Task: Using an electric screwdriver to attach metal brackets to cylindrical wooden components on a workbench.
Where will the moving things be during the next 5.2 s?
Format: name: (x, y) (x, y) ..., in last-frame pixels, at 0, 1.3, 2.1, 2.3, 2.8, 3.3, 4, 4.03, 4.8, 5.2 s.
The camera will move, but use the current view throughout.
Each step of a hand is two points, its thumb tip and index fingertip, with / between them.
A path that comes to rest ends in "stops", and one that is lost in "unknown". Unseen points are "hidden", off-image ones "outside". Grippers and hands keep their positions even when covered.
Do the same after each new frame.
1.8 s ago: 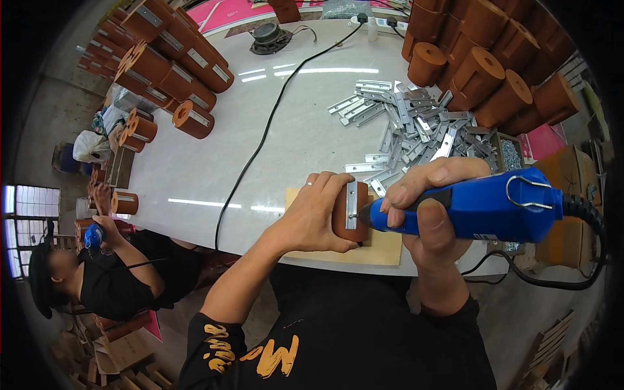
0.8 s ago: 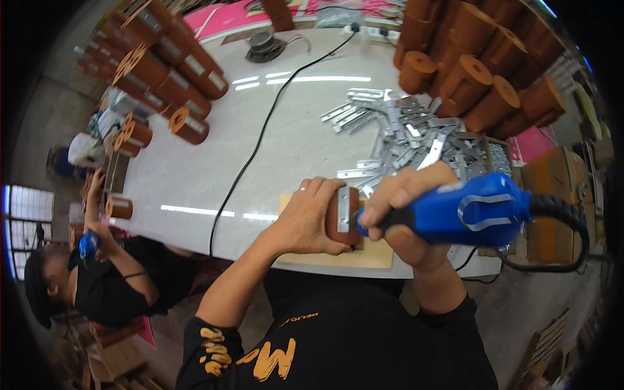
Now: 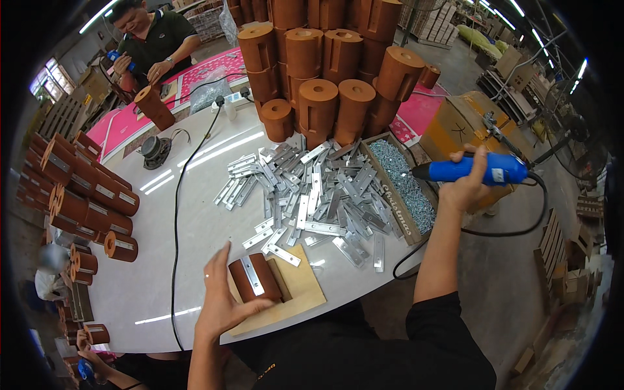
blue electric screwdriver: (470, 171) (353, 232) (382, 303) (372, 307) (333, 263) (283, 242) (260, 243) (260, 243) (244, 237) (277, 217)
left hand: (263, 295)/(228, 249) (258, 295)/(262, 300) (274, 324)/(281, 327) (267, 325)/(278, 333) (243, 290)/(251, 282) (259, 272)/(241, 256) (257, 265)/(252, 261) (258, 265)/(252, 261) (266, 268)/(246, 253) (274, 287)/(234, 247)
right hand: (480, 148)/(480, 150) (384, 199)/(367, 192) (421, 279)/(401, 260) (405, 281)/(385, 266) (371, 237)/(344, 218) (276, 231)/(277, 204) (248, 235)/(249, 209) (248, 235)/(248, 208) (231, 232)/(235, 208) (263, 213)/(262, 194)

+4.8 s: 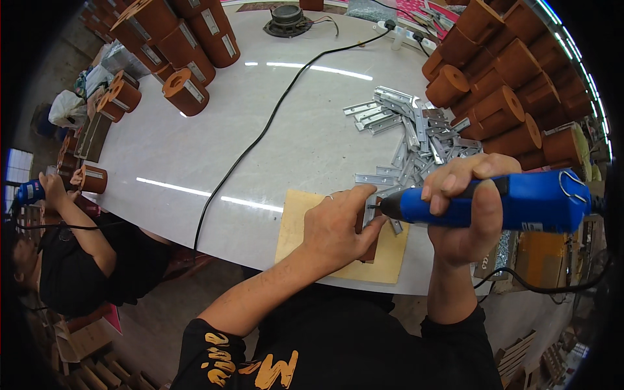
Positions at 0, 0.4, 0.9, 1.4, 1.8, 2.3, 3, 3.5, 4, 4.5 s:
blue electric screwdriver: (486, 203) (506, 204) (410, 241) (415, 246) (402, 245) (474, 271) (478, 272) (403, 276) (392, 272) (397, 271)
brown grooved wooden cylinder: (363, 232) (360, 216) (352, 218) (384, 225) (346, 213) (356, 214) stops
silver metal bracket: hidden hidden hidden hidden hidden hidden (425, 109) (365, 164) (373, 162) (372, 175)
left hand: (379, 219)/(373, 190) (373, 243)/(354, 173) (331, 258)/(342, 185) (372, 269)/(369, 184) (349, 257)/(329, 170) (367, 181)/(350, 142) (424, 121)/(408, 114) (377, 159)/(365, 146) (385, 158)/(375, 144) (381, 177)/(371, 156)
right hand: (481, 188)/(488, 163) (503, 192)/(504, 170) (401, 237)/(402, 227) (396, 246)/(408, 231) (384, 246)/(390, 227) (474, 260)/(471, 244) (477, 266)/(473, 247) (381, 292)/(385, 259) (371, 291)/(375, 257) (375, 285)/(376, 259)

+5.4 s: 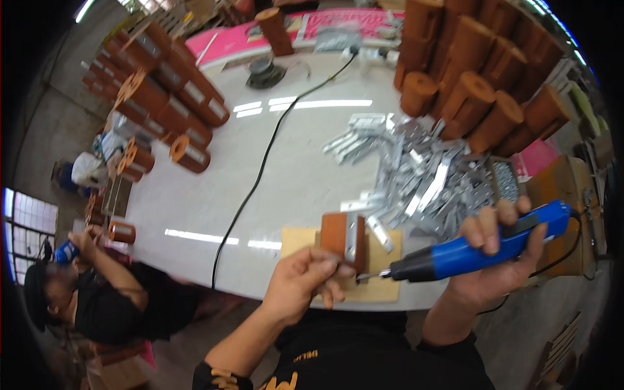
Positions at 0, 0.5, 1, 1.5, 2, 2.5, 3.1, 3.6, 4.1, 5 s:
blue electric screwdriver: (480, 248) (520, 251) (488, 240) (489, 238) (482, 240) (466, 234) (475, 235) (464, 230) (462, 224) (456, 220)
left hand: (330, 263)/(338, 261) (337, 266)/(345, 259) (339, 270)/(349, 264) (347, 267)/(357, 254) (349, 278)/(356, 272) (346, 283)/(355, 279) (339, 278)/(347, 282) (336, 268)/(345, 289) (342, 273)/(347, 279) (360, 246)/(348, 213)
right hand: (543, 231)/(528, 203) (549, 246)/(534, 215) (539, 220)/(523, 197) (543, 215)/(527, 194) (536, 213)/(518, 192) (518, 208)/(498, 189) (526, 210)/(507, 189) (518, 201)/(501, 186) (516, 198)/(498, 182) (499, 220)/(484, 180)

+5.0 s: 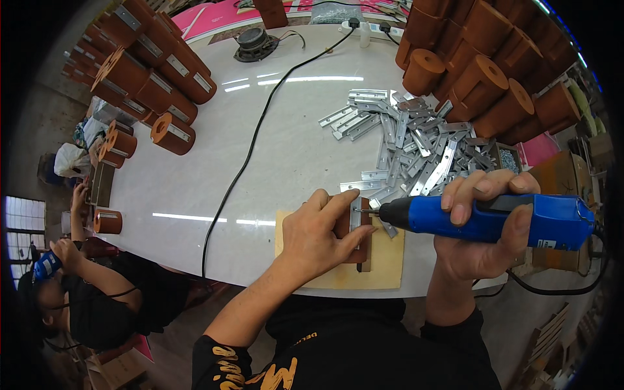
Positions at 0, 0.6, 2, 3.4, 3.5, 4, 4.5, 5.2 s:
blue electric screwdriver: (487, 217) (479, 219) (440, 244) (484, 207) (499, 218) (466, 258) (524, 239) (499, 225)
left hand: (365, 231)/(354, 195) (364, 230)/(354, 195) (362, 230)/(354, 194) (346, 222)/(332, 189) (285, 199)/(326, 193) (299, 224)/(346, 212) (332, 248)/(333, 251) (318, 249)/(329, 265)
right hand: (530, 223)/(519, 179) (497, 231)/(494, 178) (463, 289)/(482, 214) (513, 183)/(508, 146) (562, 209)/(551, 171) (532, 261)/(522, 208) (537, 233)/(529, 197) (523, 205)/(511, 177)

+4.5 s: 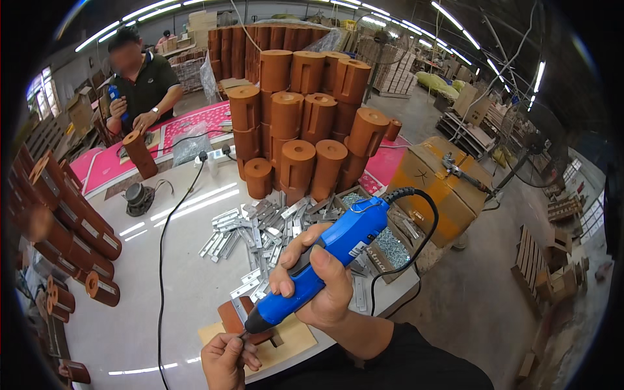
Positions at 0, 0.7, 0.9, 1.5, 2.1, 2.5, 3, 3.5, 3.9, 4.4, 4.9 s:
blue electric screwdriver: (317, 265) (300, 268) (307, 271) (287, 285) (262, 295) (249, 301) (244, 296) (245, 305) (311, 284) (302, 324) (308, 300)
brown grooved wooden cylinder: (244, 320) (244, 320) (244, 320) (243, 322) (242, 321) (242, 321) (241, 320) (240, 323) (252, 336) (261, 347) (246, 339)
silver metal bracket: (241, 313) (241, 313) (241, 313) (243, 316) (245, 314) (245, 314) (244, 313) (244, 316) (270, 339) (284, 347) hidden
left hand: (234, 337)/(239, 340) (225, 342)/(240, 350) (239, 335)/(254, 341) (262, 333)/(247, 321) (257, 326)/(249, 321) (259, 327)/(249, 322) (259, 328)/(247, 317) (258, 328)/(222, 305) (280, 354)/(230, 323) (290, 365)/(231, 333) (256, 340)/(228, 316)
right hand: (322, 256)/(308, 239) (308, 246)/(294, 235) (337, 234)/(314, 225) (309, 264)/(287, 241) (265, 291)/(260, 256) (248, 307)/(250, 266) (250, 303)/(245, 266) (260, 328)/(245, 288) (296, 294)/(296, 277) (288, 340)/(284, 326) (292, 306)/(292, 295)

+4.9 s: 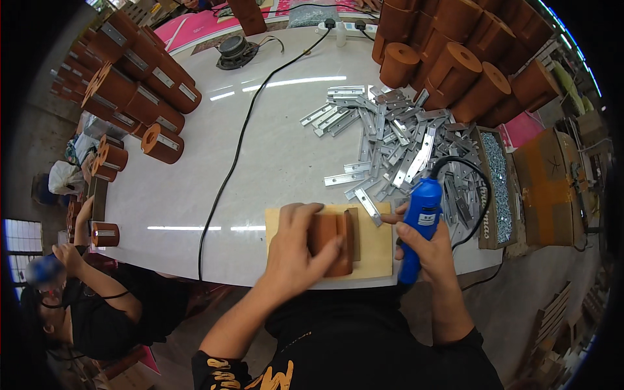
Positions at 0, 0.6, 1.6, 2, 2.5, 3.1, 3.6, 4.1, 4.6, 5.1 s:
blue electric screwdriver: (418, 226) (556, 218) (556, 238) (545, 232) (524, 225) (484, 188) (483, 196) (484, 203) (476, 204) (464, 196)
silver metal bracket: (369, 207) (382, 189) (334, 190) (333, 191) (338, 233) stops
left hand: (338, 247)/(318, 206) (382, 213)/(385, 207) (337, 176)/(328, 168) (336, 181)/(326, 170) (334, 230)/(330, 196) (318, 205)/(321, 222) (332, 229)/(345, 225) (336, 241)/(335, 231) (340, 245)/(334, 237) (347, 242)/(342, 233)
right hand: (400, 225)/(401, 210) (570, 202)/(568, 196) (584, 239)/(579, 226) (584, 238)/(579, 219) (579, 233)/(572, 207) (551, 167)/(532, 146) (555, 175)/(535, 149) (555, 183)/(537, 154) (548, 182)/(527, 150) (526, 169)/(500, 145)

